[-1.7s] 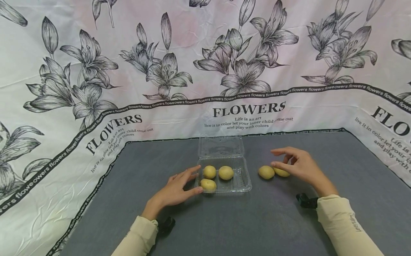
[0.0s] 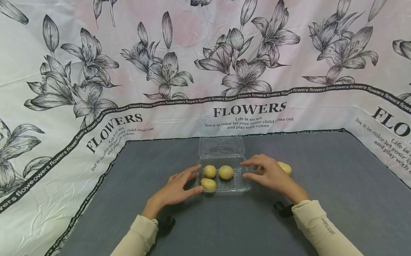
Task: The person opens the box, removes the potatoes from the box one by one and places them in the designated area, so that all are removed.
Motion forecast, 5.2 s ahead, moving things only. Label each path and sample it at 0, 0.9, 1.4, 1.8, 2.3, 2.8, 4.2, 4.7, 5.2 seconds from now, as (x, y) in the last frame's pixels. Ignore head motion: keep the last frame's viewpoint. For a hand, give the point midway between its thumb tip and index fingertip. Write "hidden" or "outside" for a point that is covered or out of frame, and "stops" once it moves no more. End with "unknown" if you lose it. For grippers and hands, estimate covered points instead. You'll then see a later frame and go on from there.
right hand: (245, 171) (234, 172) (231, 170) (229, 170) (228, 171) (227, 173) stops

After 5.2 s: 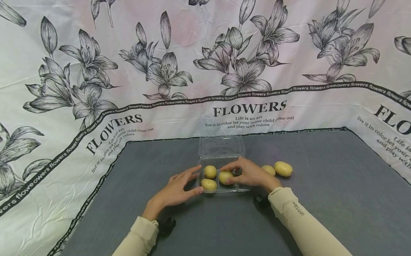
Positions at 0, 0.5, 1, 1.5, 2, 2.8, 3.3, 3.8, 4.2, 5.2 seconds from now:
small yellow potato: (225, 178) (225, 178) (226, 176) (226, 175) (230, 175) (232, 176) (235, 171) (240, 168) (250, 163) (275, 155)
right hand: (226, 176) (226, 176) (227, 175) (227, 173) (230, 173) (233, 175) (236, 170) (241, 167) (251, 163) (275, 153)

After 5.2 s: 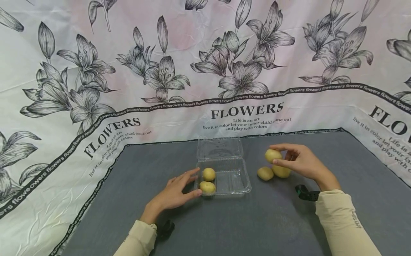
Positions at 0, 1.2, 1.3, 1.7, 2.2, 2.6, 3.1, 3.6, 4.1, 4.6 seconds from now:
small yellow potato: (273, 156) (292, 160) (293, 162) (294, 165) stops
right hand: (273, 155) (293, 157) (293, 158) (294, 162) (293, 162) (293, 161) (293, 161) (296, 157) (293, 153) (290, 152)

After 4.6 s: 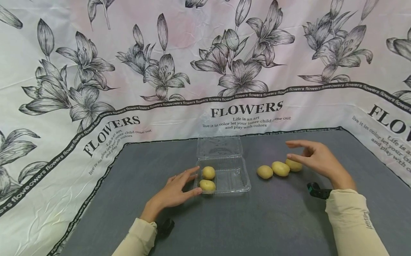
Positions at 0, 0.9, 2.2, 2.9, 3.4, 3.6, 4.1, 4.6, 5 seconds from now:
right hand: (289, 150) (264, 154) (232, 171) (217, 178) (211, 182) (210, 182) stops

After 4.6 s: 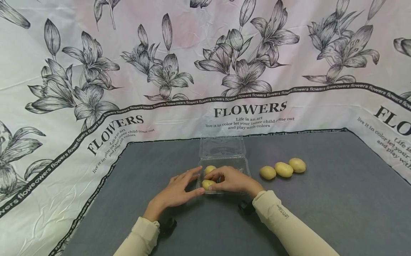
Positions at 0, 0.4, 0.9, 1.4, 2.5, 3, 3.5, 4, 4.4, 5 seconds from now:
small yellow potato: (209, 185) (209, 185) (209, 184) (210, 184) (211, 183) (212, 180) (216, 178) (222, 177) (225, 176) (231, 173)
right hand: (210, 183) (210, 184) (210, 184) (211, 183) (212, 182) (213, 177) (217, 175) (223, 174) (228, 174) (233, 171)

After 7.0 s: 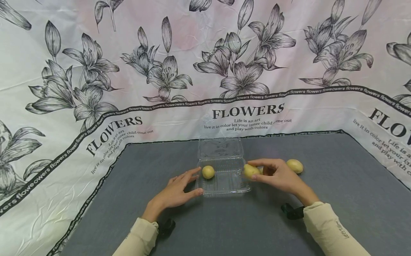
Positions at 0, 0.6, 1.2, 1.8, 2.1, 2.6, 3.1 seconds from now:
small yellow potato: (251, 172) (260, 173) (269, 174) (276, 181) (277, 182) stops
right hand: (253, 170) (261, 171) (270, 172) (276, 178) (277, 180) (276, 183) (276, 184)

